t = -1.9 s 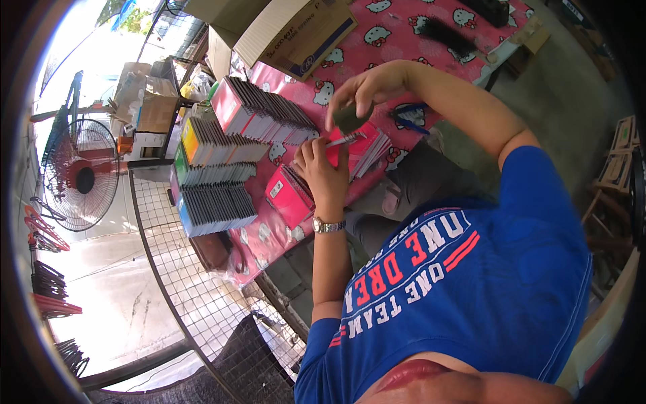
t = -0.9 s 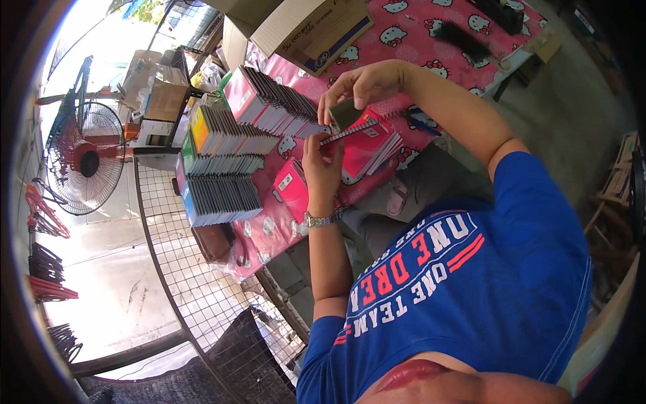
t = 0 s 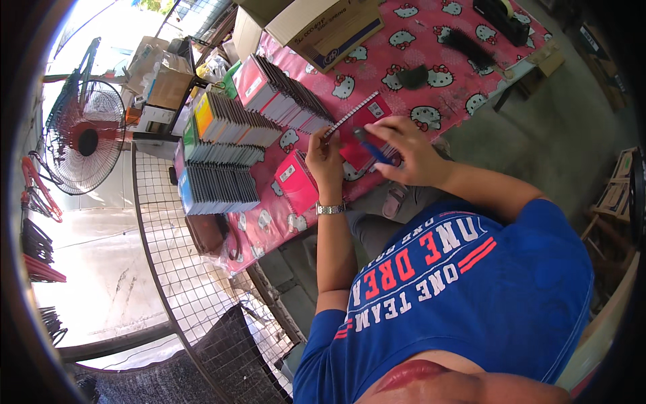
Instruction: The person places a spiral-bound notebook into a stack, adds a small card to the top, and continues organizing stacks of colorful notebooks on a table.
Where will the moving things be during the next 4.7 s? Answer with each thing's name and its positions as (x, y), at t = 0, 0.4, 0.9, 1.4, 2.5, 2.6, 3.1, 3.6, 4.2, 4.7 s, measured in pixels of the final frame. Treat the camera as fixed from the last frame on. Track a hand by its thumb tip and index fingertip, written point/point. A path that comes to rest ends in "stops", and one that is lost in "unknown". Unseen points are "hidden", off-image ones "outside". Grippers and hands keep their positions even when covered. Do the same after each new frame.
dark green rubber pad: (412, 77) (412, 77) (412, 77) (412, 77) (412, 77) (412, 77) (412, 77) (403, 80) (379, 106) (385, 105)
blue-handled pliers: (373, 149) (361, 151) (430, 121) (447, 121) stops
pink notebook: (360, 125) (357, 118) (296, 180) stops
black spiral coil: hidden hidden hidden hidden (392, 105) (393, 103) (385, 109) (410, 105) (388, 124) (381, 126)
left hand: (335, 134)/(331, 129) (331, 140)/(329, 132) (274, 157)/(271, 152) (382, 149)/(379, 139) (363, 126)/(355, 120) (362, 127)/(355, 120) (369, 124)/(361, 111) (370, 127)/(362, 119) (375, 135)/(360, 122) (369, 135)/(353, 122)
right hand: (382, 164)/(372, 127) (365, 165)/(352, 146) (431, 130)/(423, 109) (462, 52)/(459, 45) (378, 110)/(371, 107) (381, 109)/(374, 107) (377, 112)/(368, 98) (398, 78)/(407, 64) (385, 125)/(373, 124) (377, 118)/(363, 122)

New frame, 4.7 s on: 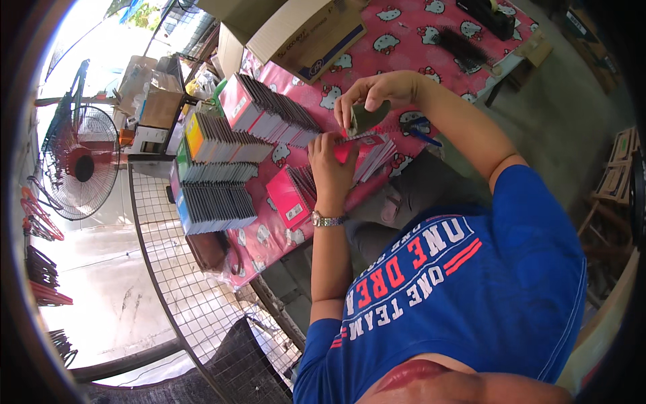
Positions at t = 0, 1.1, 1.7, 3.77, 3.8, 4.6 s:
dark green rubber pad: (367, 116) (397, 81) stops
blue-handled pliers: (420, 131) (416, 131) (347, 163) (415, 130) stops
pink notebook: (348, 149) (345, 128) (344, 124) (286, 200) stops
black spiral coil: (368, 134) (337, 117) (336, 119) hidden hidden hidden
left hand: (357, 144)/(340, 133) (325, 143)/(321, 140) (327, 150)/(322, 141) (365, 152)/(354, 140) (365, 152)/(353, 139) (355, 154)/(353, 140)
right hand: (362, 129)/(350, 133) (416, 132)/(414, 102) (353, 169)/(341, 146) (379, 104)/(373, 96) (379, 104)/(372, 96) (377, 108)/(370, 101)

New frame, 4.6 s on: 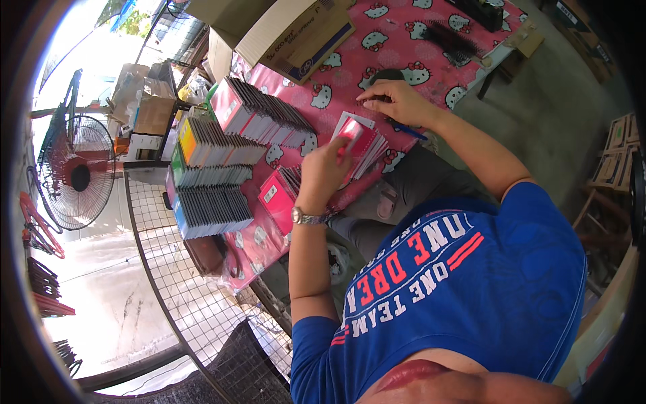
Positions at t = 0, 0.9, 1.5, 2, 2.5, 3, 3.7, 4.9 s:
dark green rubber pad: (388, 77) (388, 77) (378, 89) (356, 119) (351, 116) (335, 124) (387, 82) (387, 82)
blue-handled pliers: (407, 128) (407, 128) (407, 128) (407, 128) (407, 128) (407, 128) (401, 101) (345, 161)
pink notebook: (351, 139) (350, 138) (340, 144) (346, 144) (347, 150) (345, 147) (343, 130) (330, 131)
black spiral coil: (380, 98) (373, 117) (373, 128) (371, 125) (361, 132) (344, 132) (329, 115) (329, 127)
left hand: (348, 153)/(346, 139) (359, 130)/(349, 118) (356, 135)/(351, 130) (356, 142)/(341, 135) (353, 145)/(336, 134) (332, 144)/(320, 138) (317, 140)/(312, 137) (310, 157)/(308, 149)
right hand: (368, 106)/(360, 99) (366, 121)/(350, 108) (395, 99)/(384, 86) (364, 120)/(344, 119) (364, 126)/(342, 127) (348, 114)/(330, 117) (397, 118)/(394, 92) (354, 161)/(343, 151)

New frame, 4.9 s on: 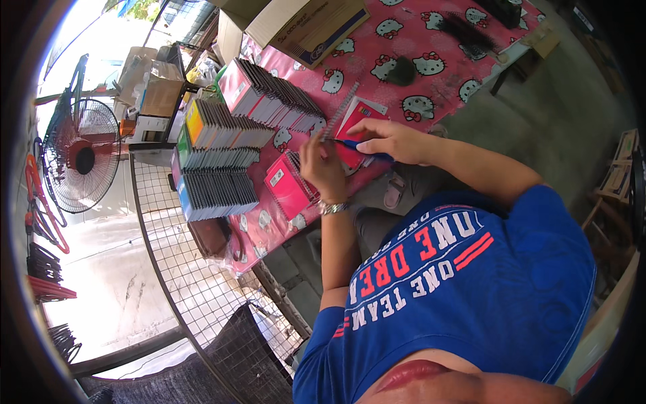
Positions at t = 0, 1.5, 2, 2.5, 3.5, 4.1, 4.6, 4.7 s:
dark green rubber pad: (401, 71) (401, 71) (401, 71) (401, 71) (395, 69) (365, 106) (368, 104) (354, 105)
blue-handled pliers: (355, 146) (437, 110) stops
pink notebook: (341, 116) (287, 183) stops
pink notebook: (361, 123) (360, 127) (359, 131) (358, 138) (360, 134) (350, 137) stops
black spiral coil: hidden (374, 109) (369, 115) (363, 122) hidden hidden (366, 123) (364, 122)
left hand: (319, 141)/(318, 133) (355, 128)/(348, 122) (356, 127)/(349, 122) (356, 127)/(347, 126) (362, 130)/(353, 123) (350, 137)/(338, 130) (357, 133)/(341, 123) (359, 132)/(342, 123)
right hand: (364, 147)/(354, 137) (376, 115)/(364, 104) (376, 114)/(358, 114) (375, 120)/(353, 118) (394, 90)/(386, 70) (365, 120)/(354, 113) (364, 102)/(348, 109) (359, 103)/(347, 112)

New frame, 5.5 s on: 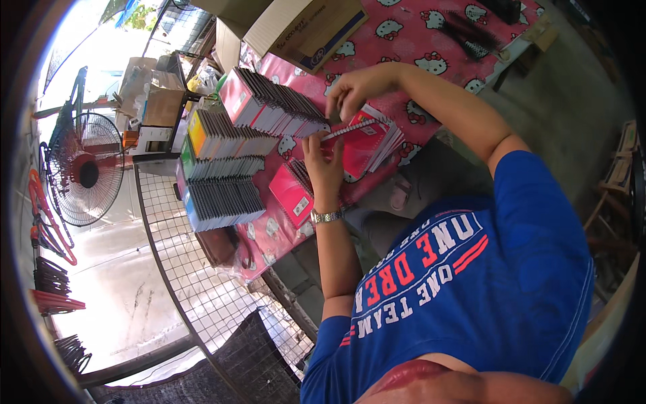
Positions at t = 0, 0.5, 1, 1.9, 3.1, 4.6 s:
dark green rubber pad: (336, 114) (348, 119) (400, 72) stops
blue-handled pliers: (439, 116) (439, 116) (439, 116) (368, 162) (438, 109) (438, 109)
pink notebook: (352, 141) (358, 142) (359, 130) (325, 129) (288, 195) (288, 195)
black spiral coil: (353, 128) (360, 129) (349, 119) (326, 123) hidden hidden
left hand: (340, 141)/(327, 133) (346, 142)/(331, 134) (339, 138)/(332, 135) (319, 165)/(312, 160) (371, 154)/(367, 142) (364, 136)/(355, 125)
right hand: (350, 121)/(339, 120) (349, 119)/(334, 126) (401, 88)/(394, 61) (366, 158)/(352, 147) (444, 33)/(446, 29) (380, 126)/(370, 121)

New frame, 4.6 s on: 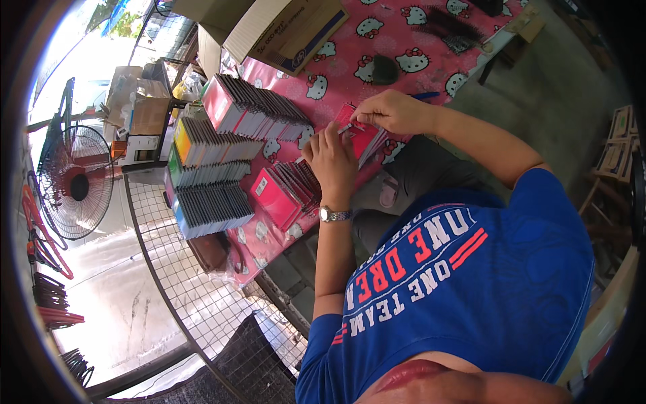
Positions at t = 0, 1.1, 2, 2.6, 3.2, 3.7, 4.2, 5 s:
dark green rubber pad: (384, 70) (352, 114) (327, 121) (389, 64) stops
blue-handled pliers: (424, 97) (424, 97) (424, 97) (410, 109) (341, 152) (348, 144) (413, 105) (413, 105)
pink notebook: (348, 136) (348, 140) (345, 143) (334, 121) (335, 117) (310, 129) (268, 190) (272, 194)
pink notebook: hidden hidden hidden hidden hidden (345, 137) (345, 137) (321, 139)
black spiral coil: (359, 120) (363, 124) (343, 133) (325, 112) (327, 113) (311, 124) hidden hidden
left hand: (347, 134)/(338, 125) (349, 138)/(332, 131) (333, 145)/(320, 139) (318, 143)/(314, 140) (317, 146)/(312, 138) (300, 155)/(292, 145) (300, 143)/(286, 128) (311, 128)/(285, 119)
right hand: (363, 124)/(353, 119) (362, 115)/(344, 115) (346, 122)/(330, 125) (411, 114)/(407, 86) (349, 157)/(331, 135) (350, 149)/(339, 137) (428, 36)/(429, 28) (355, 150)/(338, 126)

